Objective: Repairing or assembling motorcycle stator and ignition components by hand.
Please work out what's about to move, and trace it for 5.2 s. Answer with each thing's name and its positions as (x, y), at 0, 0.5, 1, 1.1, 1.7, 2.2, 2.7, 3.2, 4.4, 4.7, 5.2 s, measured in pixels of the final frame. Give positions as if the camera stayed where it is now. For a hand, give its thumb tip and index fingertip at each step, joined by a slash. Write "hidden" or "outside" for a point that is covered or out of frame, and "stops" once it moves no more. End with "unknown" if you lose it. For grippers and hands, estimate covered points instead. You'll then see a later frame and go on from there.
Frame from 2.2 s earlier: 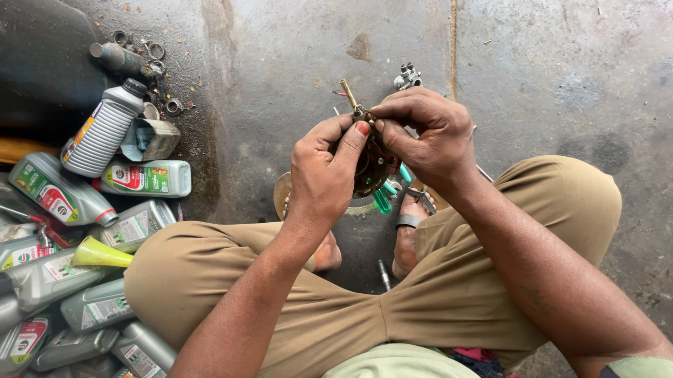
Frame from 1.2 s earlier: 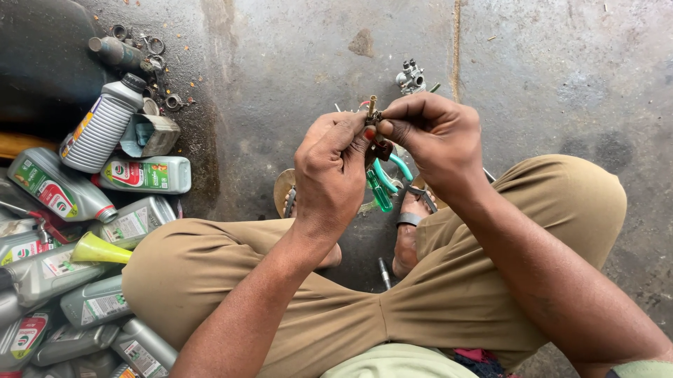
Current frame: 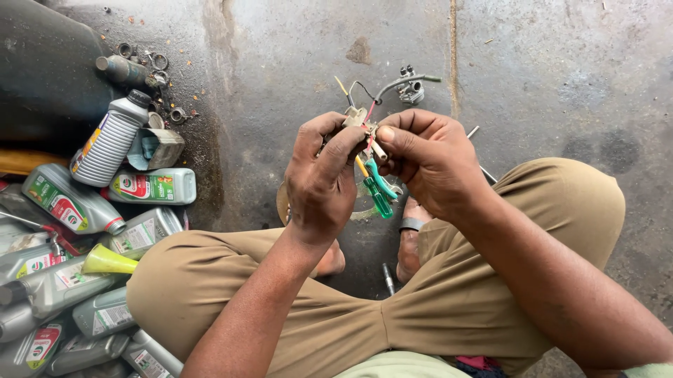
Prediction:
round metal stator plate with wires: (360, 136) (356, 139) (357, 129) (362, 130) (366, 122) (376, 123) (333, 154) (357, 159) (360, 142) (364, 144) (365, 145)
left hand: (360, 143)/(362, 127) (364, 140)/(362, 124) (338, 134)/(347, 99) (343, 138)/(350, 99) (350, 129)/(350, 98) (359, 141)/(365, 113) (322, 116)/(329, 106) (348, 127)/(359, 119) (382, 156)/(367, 116) (381, 157)/(371, 119) (384, 160)/(374, 119)
right hand: (390, 128)/(382, 133) (384, 127)/(380, 116) (375, 146)/(369, 137) (380, 140)/(376, 130) (378, 158)/(372, 147) (388, 132)/(389, 128) (380, 151)/(379, 143) (374, 148)/(374, 128) (391, 137)/(390, 125) (385, 143)/(390, 133) (392, 143)/(397, 129)

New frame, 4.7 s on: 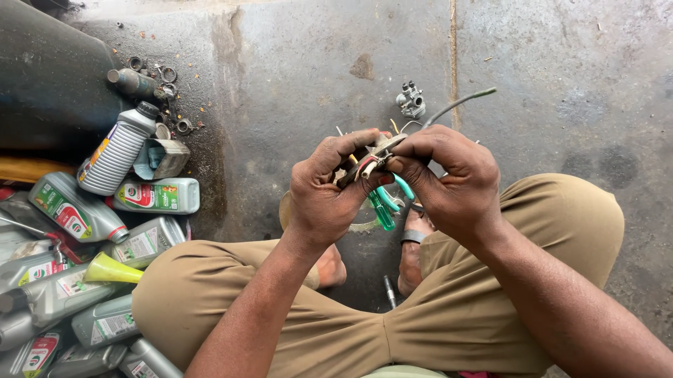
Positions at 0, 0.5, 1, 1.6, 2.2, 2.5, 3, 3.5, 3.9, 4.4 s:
round metal stator plate with wires: (370, 161) (371, 162) (372, 171) (269, 134) (229, 130) (235, 127) (289, 124) (214, 152) (373, 214) (380, 220)
green screwdriver handle: (382, 212) (382, 212) (382, 212) (382, 212) (382, 212) (360, 196) (344, 187) (370, 176) (494, 66) (490, 79)
yellow-sleeved screwdriver shaft: (351, 156) (351, 156) (351, 156) (351, 156) (351, 156) (321, 171) (207, 115) (64, 99) (297, 181) (312, 188)
left hand: (387, 174)/(378, 137) (390, 176)/(381, 137) (389, 185)/(385, 148) (270, 131)/(263, 106) (237, 119)/(221, 96) (206, 105)/(201, 83) (248, 116)/(258, 97) (174, 148)/(166, 113) (365, 213)/(355, 208) (376, 224)/(367, 213)
right hand: (391, 161)/(397, 151) (398, 160)/(403, 148) (399, 168)/(392, 145) (401, 139)/(405, 128) (384, 243)/(389, 225) (361, 232)/(372, 205) (368, 179)/(368, 151) (382, 183)/(374, 159) (509, 69)/(539, 32) (508, 80)/(539, 21)

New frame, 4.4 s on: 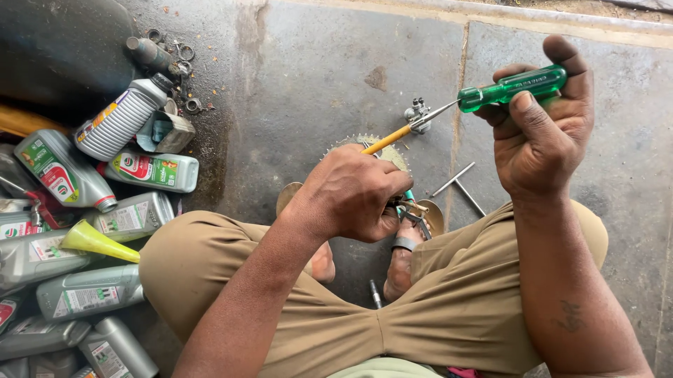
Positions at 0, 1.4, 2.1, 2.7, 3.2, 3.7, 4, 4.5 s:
round metal stator plate with wires: (397, 205) (407, 224) (319, 95) (349, 119) (356, 115) (354, 115) (352, 115) (276, 69)
green screwdriver handle: (512, 88) (470, 121) (575, 74) (569, 106) (561, 111) (558, 113) (552, 112) (454, 134)
yellow-sleeved screwdriver shaft: (400, 133) (399, 156) (482, 22) (436, 89) (426, 99) (422, 97) (419, 99) (362, 98)
left hand: (393, 209)/(387, 196) (399, 216)/(396, 206) (315, 93)/(301, 68) (334, 98)/(339, 95) (350, 99)/(348, 90) (352, 100)/(349, 91) (350, 100)/(346, 89) (287, 75)/(263, 47)
right hand: (525, 92)/(552, 48) (467, 118)/(489, 83) (581, 61)/(592, 58) (547, 124)/(636, 107) (533, 123)/(612, 109) (490, 118)/(533, 106) (479, 120)/(514, 109) (435, 132)/(445, 124)

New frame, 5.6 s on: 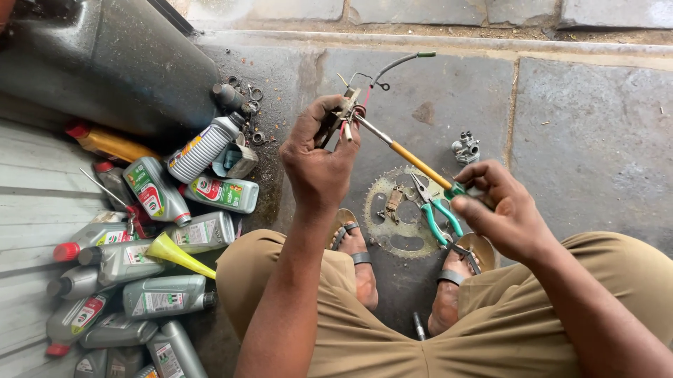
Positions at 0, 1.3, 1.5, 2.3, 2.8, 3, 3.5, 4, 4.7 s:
round metal stator plate with wires: (341, 118) (331, 117) (332, 118) (321, 114) (320, 113) (324, 114) (327, 114) (343, 122) (321, 114)
green screwdriver handle: (470, 198) (478, 185) (480, 184) (465, 180) (475, 177) (469, 175) (471, 172) (514, 154) (466, 168)
yellow-sleeved screwdriver shaft: (408, 155) (402, 143) (404, 144) (386, 139) (389, 136) (391, 138) (385, 131) (413, 126) (388, 134)
left hand: (354, 125)/(343, 100) (346, 125)/(330, 98) (345, 124)/(331, 98) (326, 117)/(307, 96) (328, 115)/(308, 93) (332, 118)/(311, 93) (327, 114)/(309, 92) (343, 124)/(328, 99) (332, 117)/(310, 94)
right hand: (457, 201)/(452, 186) (456, 188)/(462, 166) (482, 173)/(481, 160) (449, 191)/(454, 167) (472, 182)/(482, 163) (483, 170)/(480, 160) (464, 186)/(479, 160) (510, 160)/(527, 144) (482, 168)/(485, 157)

